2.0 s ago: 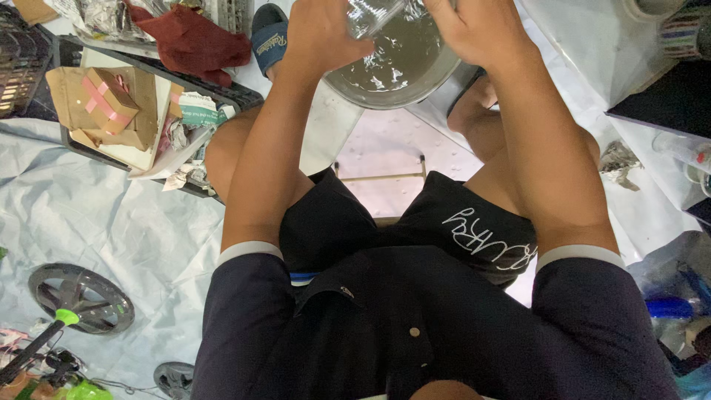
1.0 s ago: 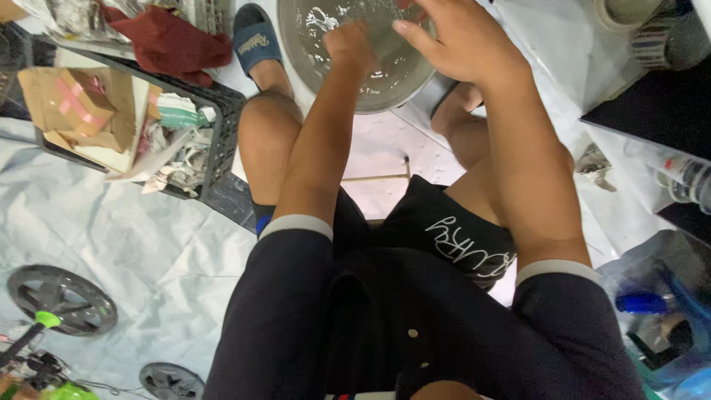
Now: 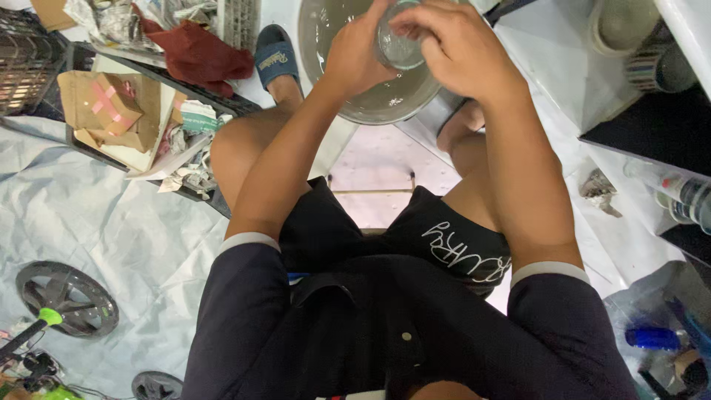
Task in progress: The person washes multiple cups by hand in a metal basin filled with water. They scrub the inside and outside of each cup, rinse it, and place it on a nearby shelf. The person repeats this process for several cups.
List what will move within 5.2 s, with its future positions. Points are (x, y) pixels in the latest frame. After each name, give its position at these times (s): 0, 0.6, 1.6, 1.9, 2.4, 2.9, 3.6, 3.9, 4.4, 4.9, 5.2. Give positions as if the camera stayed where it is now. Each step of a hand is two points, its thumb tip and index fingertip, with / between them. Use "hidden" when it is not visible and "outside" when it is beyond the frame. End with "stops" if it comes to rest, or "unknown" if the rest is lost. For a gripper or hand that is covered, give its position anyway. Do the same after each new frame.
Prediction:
tall clear glass: (400, 37) (386, 55) (385, 66) (377, 54) (380, 54) (386, 43) (369, 51) (361, 62) (375, 59) (388, 53) (383, 52)
left hand: (395, 71)/outside (367, 79)/(385, 19) (357, 90)/(383, 43) (354, 82)/(374, 24) (356, 79)/(374, 24) (363, 70)/(380, 11) (354, 82)/(353, 29) (352, 91)/(340, 46) (370, 91)/(350, 66) (381, 90)/(368, 54) (385, 83)/(369, 46)
right hand: (425, 39)/(400, 26) (374, 131)/(376, 83) (373, 125)/(378, 89) (378, 106)/(369, 63) (383, 103)/(378, 71) (374, 108)/(360, 67) (410, 77)/(399, 43) (409, 76)/(400, 43) (405, 71)/(400, 41) (415, 78)/(412, 48) (423, 74)/(421, 46)

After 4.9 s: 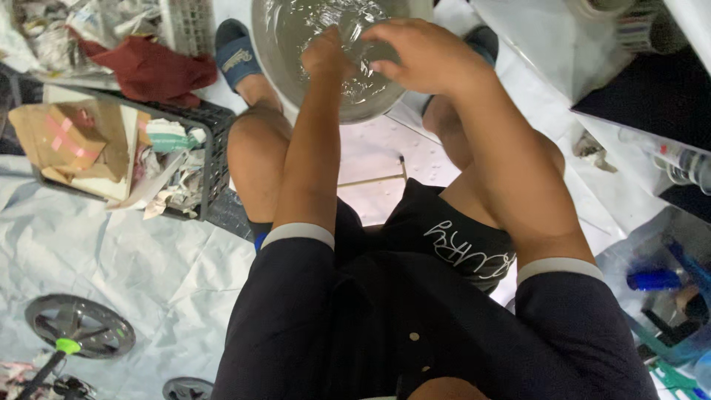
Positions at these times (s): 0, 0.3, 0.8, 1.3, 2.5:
tall clear glass: (351, 33) (345, 34) (348, 40) (315, 59) (337, 56)
left hand: (351, 75)/(330, 37) (353, 67)/(329, 29) (354, 70)/outside (312, 89)/(288, 26) (330, 76)/(320, 45)
right hand: (376, 71)/(368, 37) (385, 66)/(378, 33) (385, 30)/(346, 23) (346, 85)/(311, 72) (334, 125)/(329, 89)

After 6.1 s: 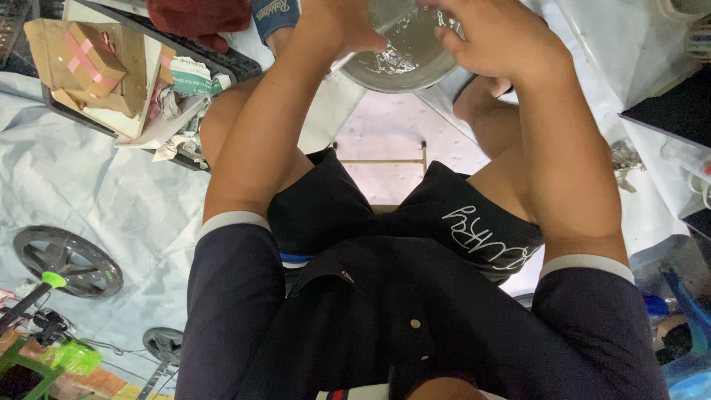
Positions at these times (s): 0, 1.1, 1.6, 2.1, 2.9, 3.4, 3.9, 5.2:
tall clear glass: (380, 20) (529, 38) outside outside hidden hidden hidden hidden
left hand: (380, 45)/(367, 8) (531, 91)/outside (484, 78)/(514, 3) (529, 118)/(553, 38) outside outside outside (437, 25)/outside
right hand: (442, 29)/outside (473, 68)/outside outside unknown

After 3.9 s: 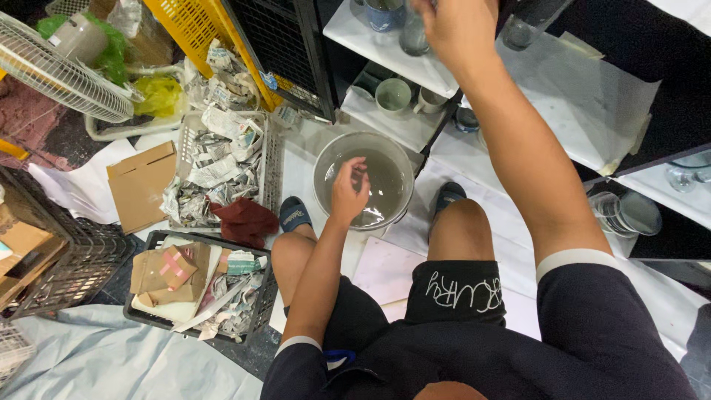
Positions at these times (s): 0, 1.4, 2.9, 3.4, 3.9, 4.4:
tall clear glass: hidden (368, 196) (355, 184) (364, 195) (372, 205) (362, 202)
left hand: (364, 176)/(361, 157) (372, 222)/(348, 199) (366, 198)/(339, 177) unknown

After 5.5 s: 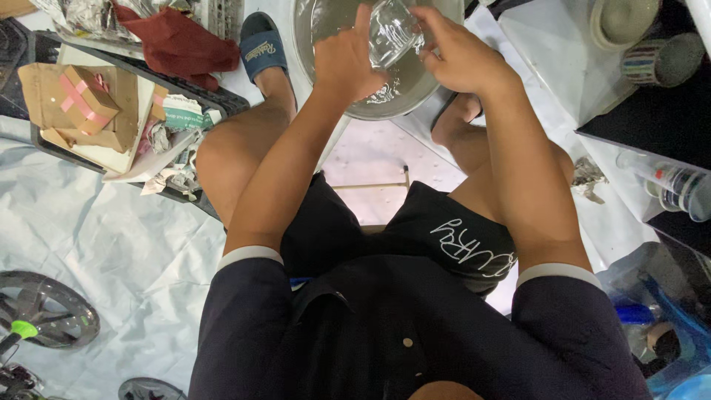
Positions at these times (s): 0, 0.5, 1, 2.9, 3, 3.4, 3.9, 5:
tall clear glass: (389, 33) (385, 42) (388, 37) (377, 49) (378, 50) (371, 53) hidden (401, 13)
left hand: (381, 76)/(362, 6) (368, 87)/(356, 29) (379, 80)/(368, 49) (354, 59)/(360, 30) (355, 67)/(353, 37) (354, 83)/(344, 46) unknown
right hand: (424, 54)/(413, 8) (418, 54)/(415, 12) (421, 49)/(419, 7) (422, 73)/(397, 77) (433, 67)/(411, 70) (427, 61)/(419, 42) (420, 63)/(417, 43) (385, 82)/(407, 6)

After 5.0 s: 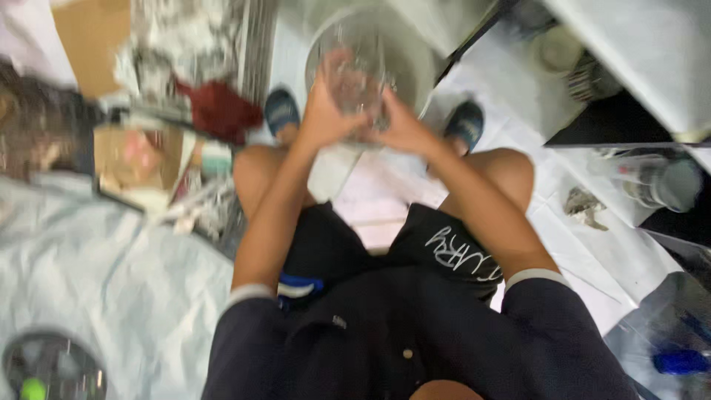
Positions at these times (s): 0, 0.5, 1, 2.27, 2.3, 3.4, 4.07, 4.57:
tall clear glass: (358, 89) outside outside outside outside outside hidden hidden
small brown cup: hidden hidden outside outside outside outside (330, 6) (348, 43)
left hand: (372, 114)/(348, 56) (377, 139)/(368, 82) (378, 146)/(381, 100) (370, 35)/outside (374, 42)/outside (359, 30)/outside (348, 36)/(334, 12) (341, 61)/(314, 18)
right hand: (357, 136)/(362, 84) (576, 12)/outside outside outside outside (397, 35)/(399, 9) (370, 33)/(373, 7) (351, 55)/(361, 44)

